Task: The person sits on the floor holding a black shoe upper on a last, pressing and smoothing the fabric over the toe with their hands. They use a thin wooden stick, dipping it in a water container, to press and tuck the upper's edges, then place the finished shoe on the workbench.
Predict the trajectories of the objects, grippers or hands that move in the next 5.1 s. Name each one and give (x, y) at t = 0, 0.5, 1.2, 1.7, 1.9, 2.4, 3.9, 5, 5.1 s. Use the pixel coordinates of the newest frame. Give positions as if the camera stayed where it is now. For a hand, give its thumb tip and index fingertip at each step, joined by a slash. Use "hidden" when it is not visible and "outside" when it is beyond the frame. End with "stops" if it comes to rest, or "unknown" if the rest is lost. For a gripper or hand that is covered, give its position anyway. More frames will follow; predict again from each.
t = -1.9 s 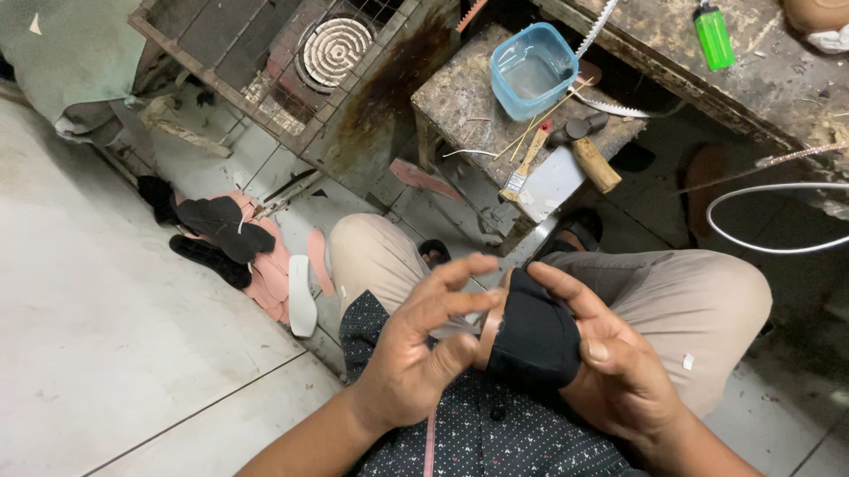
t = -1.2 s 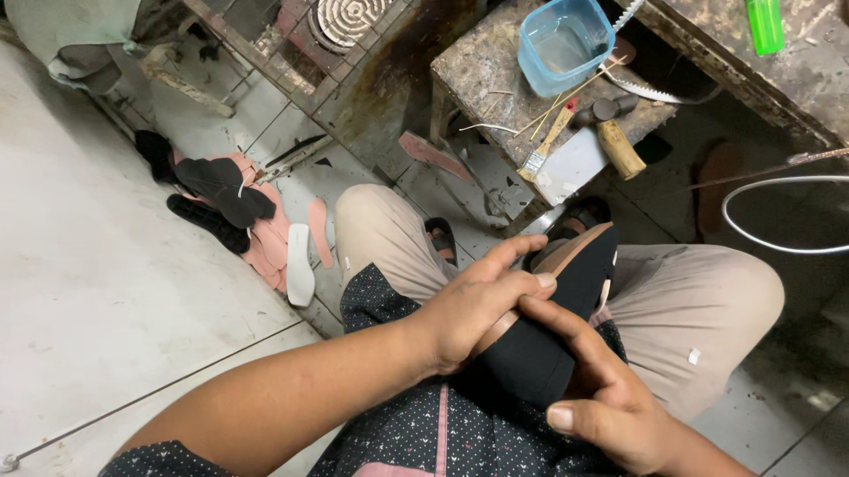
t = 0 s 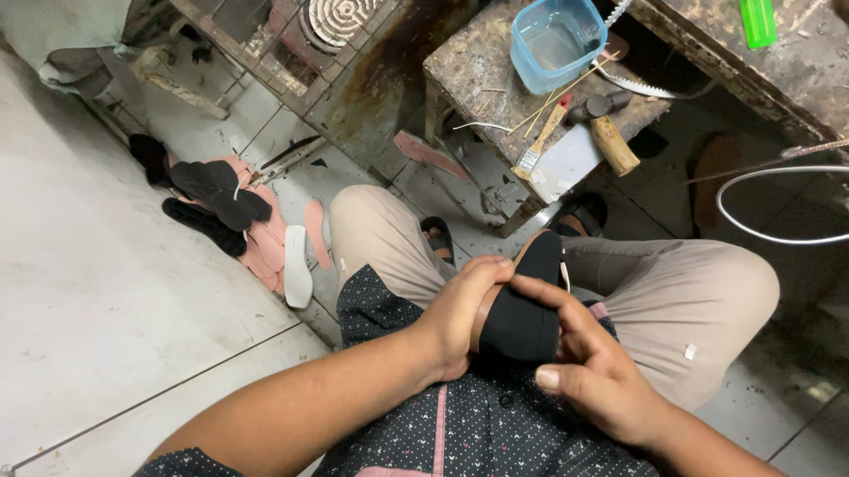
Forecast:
black flat shoe with tan sole: (524, 307) (522, 289) (433, 297) (435, 301) (436, 301) (459, 304) (469, 336) (394, 319) (385, 317)
left hand: (498, 258)/(518, 259) (522, 365)/(500, 231) (465, 288)/(481, 244) (470, 283)/(482, 252) (472, 287)/(483, 257) (489, 309)/(492, 270) (492, 342)/(497, 305) (431, 279)/(435, 262) (422, 273)/(426, 267)
right hand: (544, 379)/(519, 285) (575, 379)/(545, 274) (521, 338)/(505, 279) (509, 339)/(485, 290) (510, 341)/(486, 293) (516, 323)/(498, 308) (512, 339)/(518, 334) (568, 139)/(614, 90) (573, 131)/(601, 101)

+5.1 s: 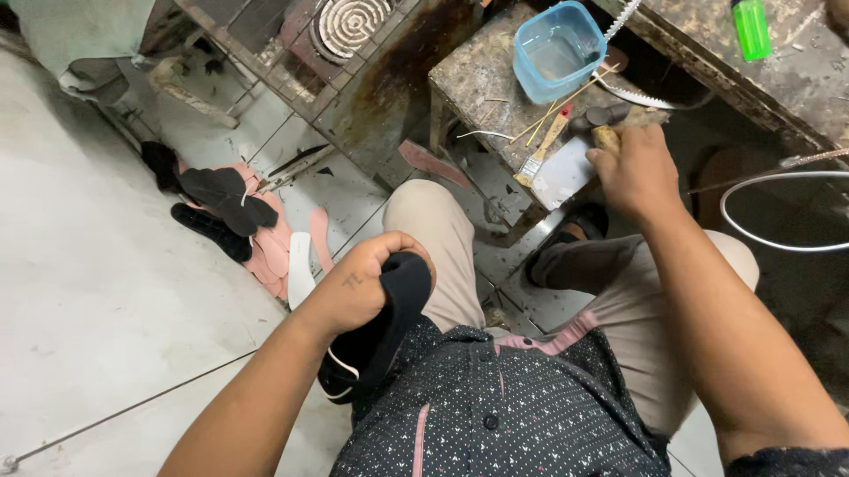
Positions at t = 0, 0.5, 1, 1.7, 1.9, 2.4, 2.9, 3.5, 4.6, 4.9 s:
black flat shoe with tan sole: (387, 321) (409, 312) (418, 320) (433, 327) (437, 326) (442, 323) (456, 326) (481, 344) (474, 351) (466, 357)
hammer with wooden handle: (606, 136) (517, 285) (519, 291) (515, 308) (513, 309) (512, 311) (578, 351) (589, 378) (596, 386) (576, 397)
left hand: (425, 278)/(428, 273) (464, 269)/(470, 270) (467, 277)/(470, 283) (458, 306)/(465, 292) (455, 304)/(464, 292) (451, 303)/(465, 289) (489, 302)/(512, 298) (511, 363)/(516, 328) (503, 373)/(510, 323) (496, 380)/(503, 331)
right hand: (575, 142)/(603, 113) (482, 300)/(501, 286) (489, 311)/(509, 297) (488, 329)/(505, 306) (487, 332)/(505, 307) (489, 333)/(506, 309) (529, 355)/(552, 329) (558, 386)/(581, 360) (553, 390)/(584, 370) (550, 393)/(568, 366)

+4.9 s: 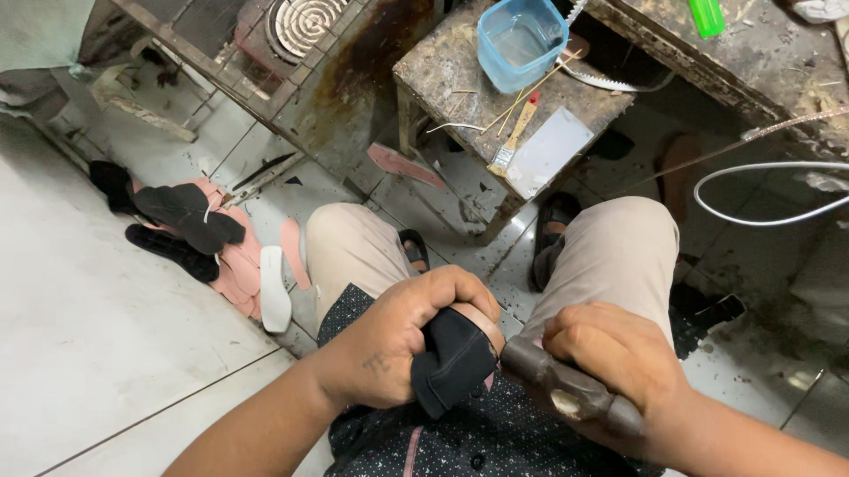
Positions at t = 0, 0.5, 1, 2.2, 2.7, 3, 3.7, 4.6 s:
black flat shoe with tan sole: (452, 359) (430, 324) (451, 335) (442, 305) (462, 310) (481, 306) stops
hammer with wooden handle: (572, 390) (546, 313) (541, 333) (544, 149) stops
left hand: (486, 380)/(488, 329) (457, 322)/(467, 283) (476, 340)/(485, 297) (429, 294)/(455, 261) (485, 315)/(482, 264) (495, 304)/(493, 266) (501, 304)/(492, 265) (492, 292)/(485, 262)
right hand: (541, 389)/(557, 359) (507, 334)/(531, 313) (518, 353)/(542, 322) (523, 231)/(514, 218) (525, 325)/(510, 307) (542, 313)/(530, 290) (533, 313)/(526, 300) (514, 319)/(532, 300)

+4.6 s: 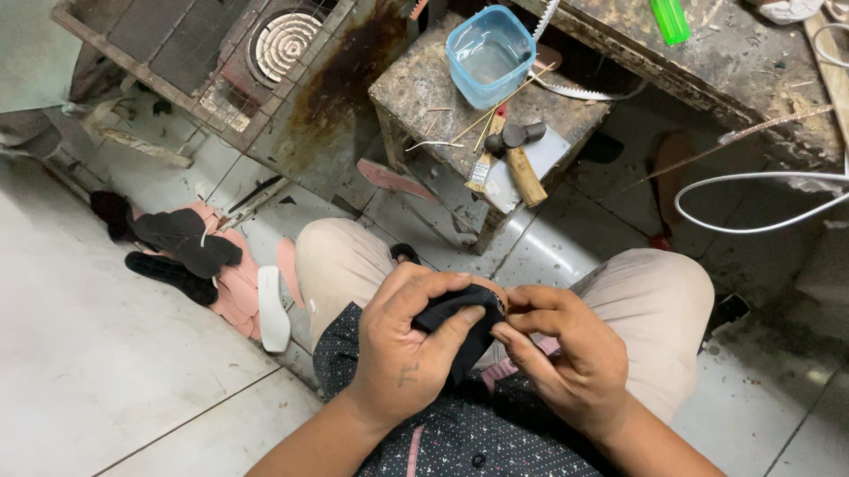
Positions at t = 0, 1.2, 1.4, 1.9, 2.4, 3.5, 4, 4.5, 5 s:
black flat shoe with tan sole: (460, 322) (469, 327) (462, 325) (457, 321) (457, 316) (465, 316) (473, 330) (460, 339) (466, 331)
left hand: (475, 310)/(464, 280) (485, 323)/(472, 280) (477, 317)/(465, 275) (468, 312)/(458, 269) (473, 306)/(463, 270) (473, 307)/(471, 266) (491, 330)/(480, 285) (480, 349)/(479, 298) (484, 329)/(487, 304)
right hand: (501, 335)/(517, 316) (527, 283)/(508, 275) (518, 313)/(507, 296) (525, 283)/(514, 271) (480, 323)/(494, 286) (526, 310)/(515, 289) (528, 324)/(527, 303) (515, 339)/(511, 320) (517, 324)/(512, 305)

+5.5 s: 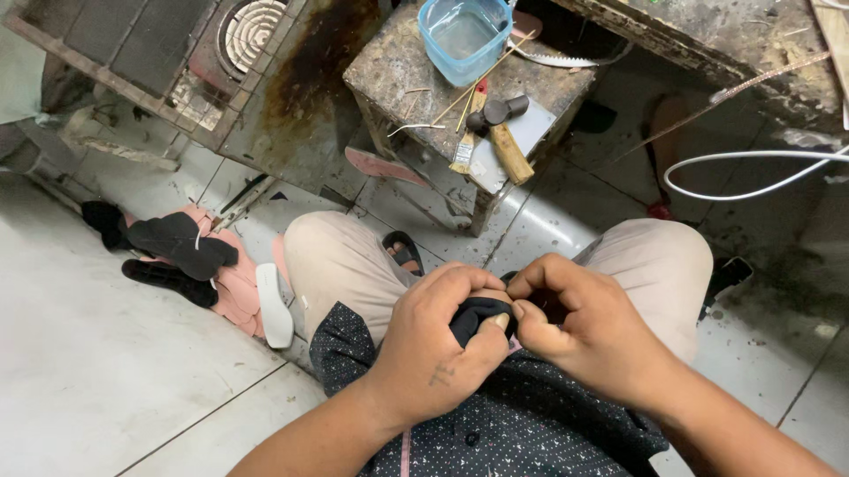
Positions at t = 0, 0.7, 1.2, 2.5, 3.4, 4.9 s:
black flat shoe with tan sole: (482, 319) (458, 308) (453, 309) (403, 312) (421, 314) (399, 303)
left hand: (496, 325)/(494, 292) (473, 301)/(473, 281) (464, 297)/(465, 264) (425, 406)/(370, 367) (433, 388)/(411, 363) (460, 400)/(416, 329)
right hand: (517, 315)/(518, 299) (508, 308)/(505, 288) (515, 305)/(503, 289) (472, 320)/(449, 261) (463, 365)/(442, 288) (463, 352)/(463, 352)

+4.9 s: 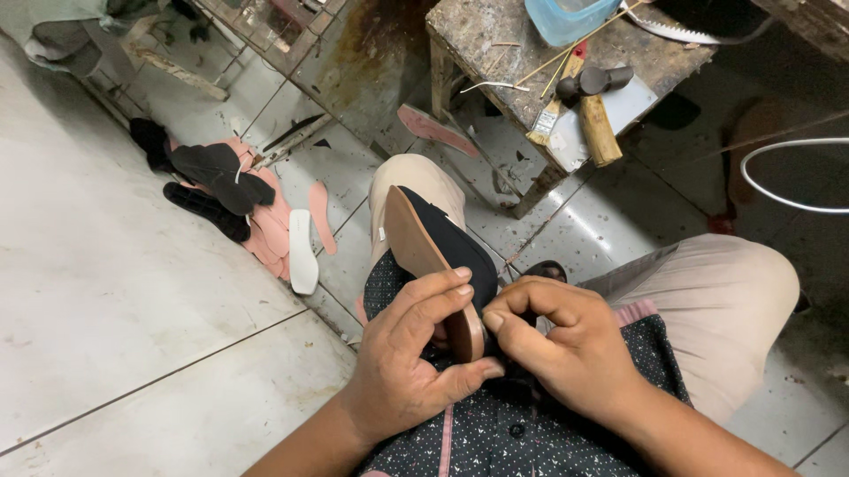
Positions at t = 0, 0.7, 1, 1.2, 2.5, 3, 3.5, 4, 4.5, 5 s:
black flat shoe with tan sole: (444, 265) (442, 265) (447, 261) (454, 253) (449, 263) (456, 264) (427, 245) (431, 285) (478, 233) (476, 231)
left hand: (495, 373)/(462, 294) (484, 376)/(455, 286) (489, 371)/(461, 282) (499, 368)/(468, 281) (498, 366)/(484, 298) (495, 361)/(477, 278) (402, 281)/(373, 259) (458, 295)/(468, 302) (500, 233)/(521, 228) (506, 237)/(517, 239)
right hand: (500, 326)/(499, 327) (495, 356)/(496, 328) (499, 357)/(499, 332) (511, 334)/(514, 314) (509, 342)/(522, 331) (580, 299)/(587, 282) (470, 283)/(462, 228) (544, 265)/(531, 258) (523, 283)/(534, 244) (517, 264)/(531, 238)

